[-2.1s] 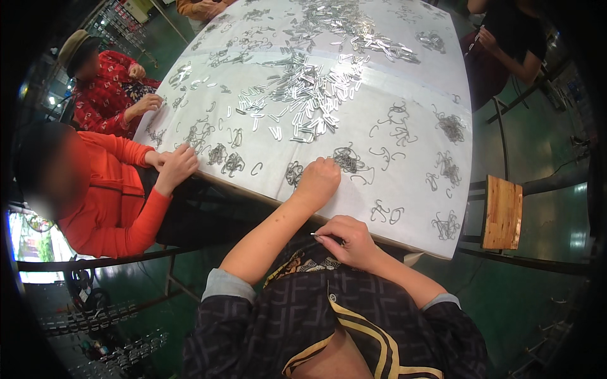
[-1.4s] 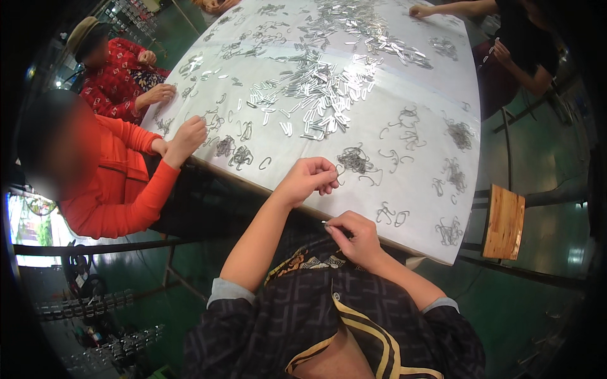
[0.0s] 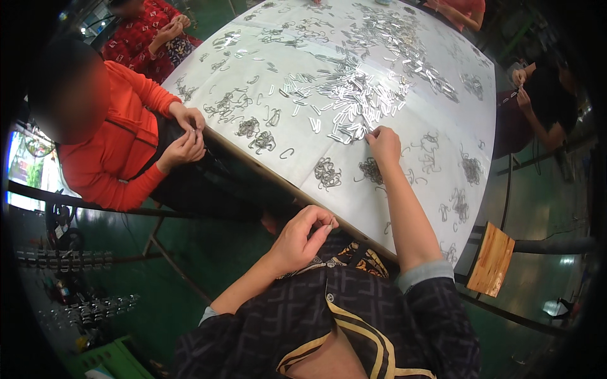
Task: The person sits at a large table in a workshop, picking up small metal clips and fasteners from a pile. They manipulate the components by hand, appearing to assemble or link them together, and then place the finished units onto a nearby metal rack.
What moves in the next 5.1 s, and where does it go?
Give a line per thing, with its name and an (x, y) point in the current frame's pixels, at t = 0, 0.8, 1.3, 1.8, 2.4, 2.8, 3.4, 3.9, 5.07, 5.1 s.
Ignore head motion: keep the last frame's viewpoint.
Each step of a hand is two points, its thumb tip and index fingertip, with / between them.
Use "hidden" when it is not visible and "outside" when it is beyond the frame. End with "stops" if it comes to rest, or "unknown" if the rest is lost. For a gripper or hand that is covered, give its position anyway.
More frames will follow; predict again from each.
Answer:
flat oval metal link: (369, 134) (340, 207) (335, 216) (340, 227) (342, 221) hidden hidden hidden hidden hidden
thin wire C-hook: hidden hidden hidden hidden (359, 181) (338, 209) (336, 210) (331, 213) hidden hidden
flat oval metal link: hidden hidden hidden hidden hidden hidden hidden (362, 136) (336, 231) (336, 232)
left hand: (326, 227)/(326, 224) (332, 222)/(329, 217) (327, 211)/(329, 206) (356, 192)/(355, 191) (352, 188)/(351, 186) (333, 217)/(330, 215) (329, 219)/(330, 215) (324, 222)/(323, 219) (347, 198)/(350, 194) (353, 199)/(356, 194)
right hand: (367, 136)/(373, 138) (341, 209)/(340, 209) (342, 225)/(343, 221) (343, 233)/(345, 229) (344, 228)/(346, 224) (343, 222)/(344, 218) (361, 168)/(363, 164) (358, 140)/(363, 136) (341, 237)/(342, 231) (342, 238)/(342, 233)

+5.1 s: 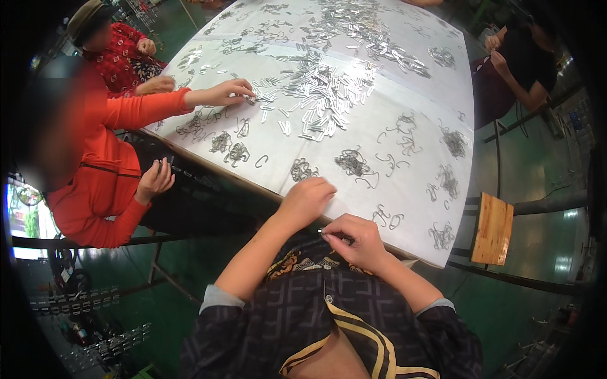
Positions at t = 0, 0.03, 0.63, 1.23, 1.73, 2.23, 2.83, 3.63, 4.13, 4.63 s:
chain of metal links and hooks: (322, 233) (323, 235) (331, 237) (323, 224) (323, 220) (313, 226) (313, 230) (310, 215) (320, 223) (324, 226)
flat oval metal link: (321, 231) (321, 233) (332, 235) hidden hidden hidden hidden hidden hidden hidden
thin wire C-hook: hidden hidden hidden (317, 208) (320, 205) (318, 218) (324, 218) hidden hidden hidden
flat oval metal link: hidden hidden hidden hidden hidden hidden (339, 130) (320, 182) (319, 212) (322, 224)
left hand: (329, 196)/(332, 191) (336, 195)/(338, 189) (364, 186)/(363, 183) (313, 218)/(311, 216) (315, 218)/(317, 212) (313, 226)/(313, 221) (319, 228)/(320, 223) (311, 218)/(308, 212) (315, 228)/(316, 222) (346, 182)/(355, 175)
right hand: (327, 236)/(327, 231) (328, 238)/(327, 233) (340, 239)/(338, 234) (331, 225)/(331, 221) (328, 221)/(328, 214) (339, 137)/(343, 129) (342, 133)/(345, 129) (322, 184)/(321, 184) (324, 215)/(322, 211) (329, 229)/(329, 225)

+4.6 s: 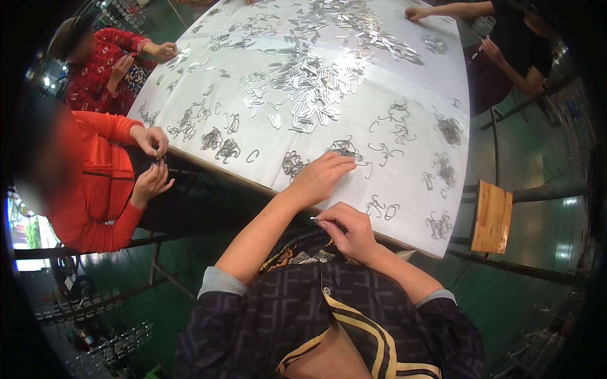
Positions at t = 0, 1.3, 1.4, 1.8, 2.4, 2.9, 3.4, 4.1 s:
chain of metal links and hooks: (316, 220) (328, 215) (325, 215) (313, 206) (306, 206) (254, 210) (162, 314) (110, 353)
flat oval metal link: (314, 218) (328, 206) (326, 205) hidden hidden hidden hidden hidden
thin wire C-hook: hidden (327, 164) (316, 174) (308, 194) (298, 195) hidden hidden hidden
left hand: (337, 174)/(347, 166) (328, 175)/(325, 174) (317, 185)/(314, 183) (305, 206)/(302, 203) (295, 203)/(295, 199) (265, 206)/(258, 198) (102, 245)/(91, 246) unknown
right hand: (321, 223)/(321, 219) (331, 212)/(329, 209) (329, 210)/(327, 207) (317, 204)/(314, 201) (315, 202)/(313, 198) (312, 193)/(308, 181) (312, 195)/(294, 165) (317, 192)/(297, 163)

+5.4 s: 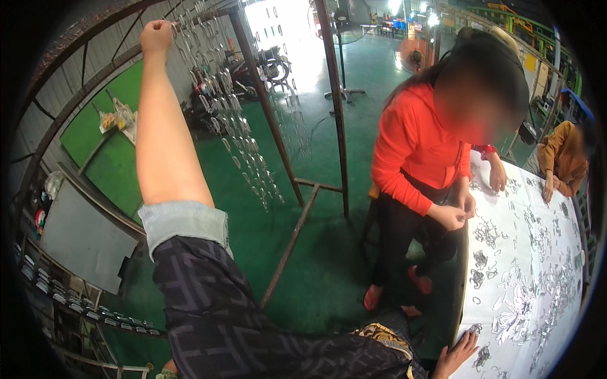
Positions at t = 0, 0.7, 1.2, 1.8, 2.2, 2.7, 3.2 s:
chain of metal links and hooks: (212, 118) (225, 140) (196, 134) (218, 107) (213, 106) (220, 125) hidden
left hand: (167, 22)/(165, 23) (169, 44)/(167, 44) (158, 35)/(157, 36) (171, 14)/(169, 16) (170, 14)/(166, 14) (159, 37)/(154, 39) (213, 176)/(212, 178)

